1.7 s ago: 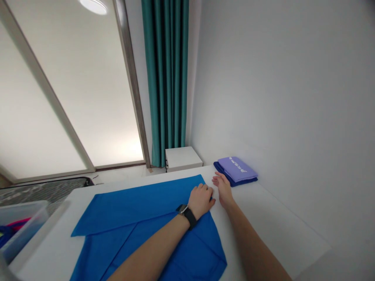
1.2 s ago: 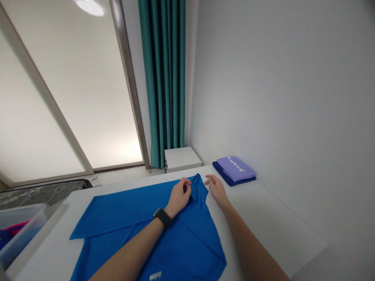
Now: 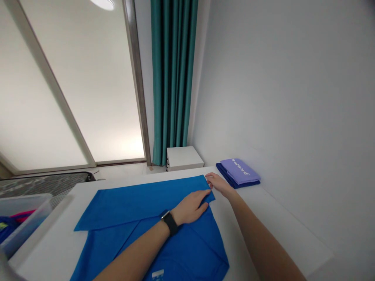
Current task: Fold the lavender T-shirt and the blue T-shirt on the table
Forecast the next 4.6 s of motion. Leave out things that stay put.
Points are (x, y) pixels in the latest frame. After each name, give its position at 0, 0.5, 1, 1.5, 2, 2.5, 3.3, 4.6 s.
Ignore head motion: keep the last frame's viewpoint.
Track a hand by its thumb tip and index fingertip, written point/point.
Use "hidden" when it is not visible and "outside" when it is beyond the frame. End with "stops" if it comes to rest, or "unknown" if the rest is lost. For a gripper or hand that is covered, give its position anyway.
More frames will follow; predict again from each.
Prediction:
blue T-shirt with white print: (152, 219) (154, 219) (155, 219) (155, 219) (154, 218) (160, 225) stops
left hand: (207, 202)/(211, 190) (210, 212)/(215, 204) (210, 212)/(214, 203) (201, 197)/(199, 187) (195, 194)/(192, 184) (113, 189)/(114, 184) (102, 191)/(104, 185) (93, 201)/(100, 196)
right hand: (207, 180)/(205, 178) (202, 179)/(208, 183) (203, 175)/(206, 181) (203, 174)/(205, 181) (204, 178)/(205, 181) (204, 179)/(205, 183) (205, 179)/(207, 186) (205, 182)/(208, 188)

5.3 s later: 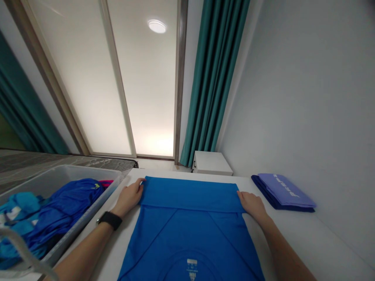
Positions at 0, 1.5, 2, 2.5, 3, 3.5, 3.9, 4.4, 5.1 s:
blue T-shirt with white print: (192, 220) (192, 220) (191, 219) (191, 219) (191, 218) (191, 218) (190, 219) (190, 217) (190, 210)
left hand: (142, 184)/(145, 181) (177, 191)/(176, 181) (157, 188)/(155, 179) (155, 187)/(155, 179) (151, 178)/(154, 176) (152, 179)/(153, 178) (152, 180)/(152, 180) (149, 178)/(150, 178) (150, 174)/(149, 174)
right hand: (238, 192)/(241, 199) (220, 192)/(224, 183) (220, 193)/(224, 184) (224, 192)/(225, 184) (236, 191)/(233, 184) (235, 191)/(233, 184) (233, 186)/(229, 180) (231, 183)/(228, 182) (226, 179)/(226, 180)

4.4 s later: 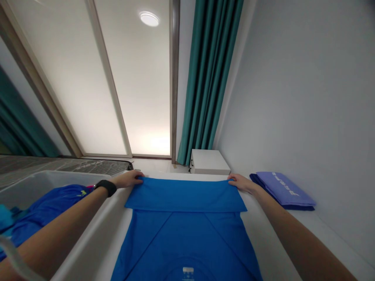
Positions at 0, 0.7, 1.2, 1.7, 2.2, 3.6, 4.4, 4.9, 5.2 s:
blue T-shirt with white print: (187, 222) (187, 214) (187, 216) (187, 216) (187, 219) (184, 237) (184, 235) (187, 228) (191, 214)
left hand: (143, 181)/(144, 181) (143, 177)/(143, 177) (141, 173)/(141, 173) (146, 173)/(141, 171) (135, 175)/(133, 175) (112, 236)/(110, 243) (121, 238)/(123, 234) (131, 234)/(134, 222) (141, 216)/(143, 208)
right hand: (229, 183)/(226, 182) (224, 179)/(224, 180) (229, 174)/(229, 175) (227, 175)/(228, 174) (236, 181)/(235, 181) (259, 243)/(255, 244) (218, 234)/(213, 221) (212, 231)/(210, 212) unknown

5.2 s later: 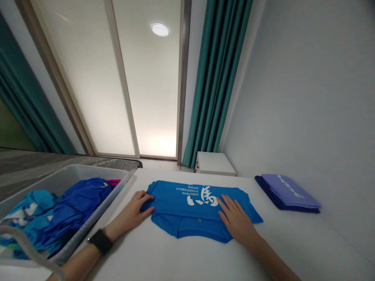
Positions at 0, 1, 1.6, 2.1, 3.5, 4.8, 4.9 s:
left hand: (155, 207)/(156, 200) (134, 188)/(149, 185) (149, 185)/(154, 183) (156, 174)/(159, 177) (158, 181)/(163, 183) stops

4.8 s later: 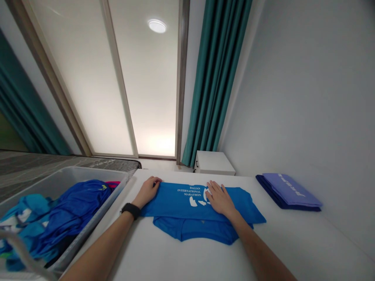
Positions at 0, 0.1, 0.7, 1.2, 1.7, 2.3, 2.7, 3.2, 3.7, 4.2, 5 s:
blue T-shirt with white print: (200, 209) (200, 209) (200, 210) (199, 208) (195, 208) (185, 209) (185, 210) (185, 209) (185, 208) (185, 209) (182, 210)
left hand: (158, 182)/(162, 183) (158, 181)/(161, 182) (187, 205)/(188, 192) (187, 205)/(186, 190) (183, 205)/(183, 190) (211, 207)/(213, 203) (258, 228)/(254, 221) (253, 220)/(252, 219) (225, 185)/(227, 184) (229, 188)/(232, 189) (218, 190)/(222, 193)
right hand: (206, 192)/(207, 184) (207, 192)/(207, 184) (207, 192)/(207, 183) (242, 191)/(243, 186) (242, 194)/(243, 189) (246, 194)/(240, 192) (253, 193)/(246, 190) (253, 192)/(247, 190) (248, 190)/(242, 186) unknown

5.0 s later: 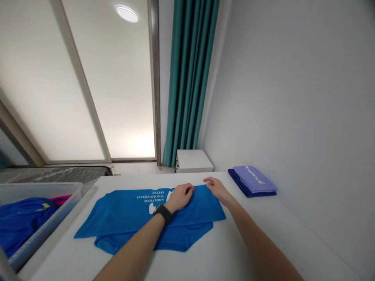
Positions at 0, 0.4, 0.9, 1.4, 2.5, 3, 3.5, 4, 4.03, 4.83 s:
blue T-shirt with white print: (154, 216) (154, 217) (154, 217) (154, 217) (166, 214) stops
left hand: (191, 190)/(195, 192) (192, 193)/(195, 189) (191, 193)/(194, 190) (192, 192)/(194, 189) (142, 204)/(147, 190) (130, 199)/(136, 189) (124, 198)/(129, 188) (124, 196)/(128, 189) stops
right hand: (207, 186)/(203, 183) (205, 185)/(202, 184) (205, 185)/(201, 183) (204, 190)/(199, 183) (192, 198)/(194, 185) (195, 196)/(197, 185) (207, 193)/(207, 184) (208, 192)/(208, 185) (208, 192)/(208, 185) (205, 191)/(203, 182)

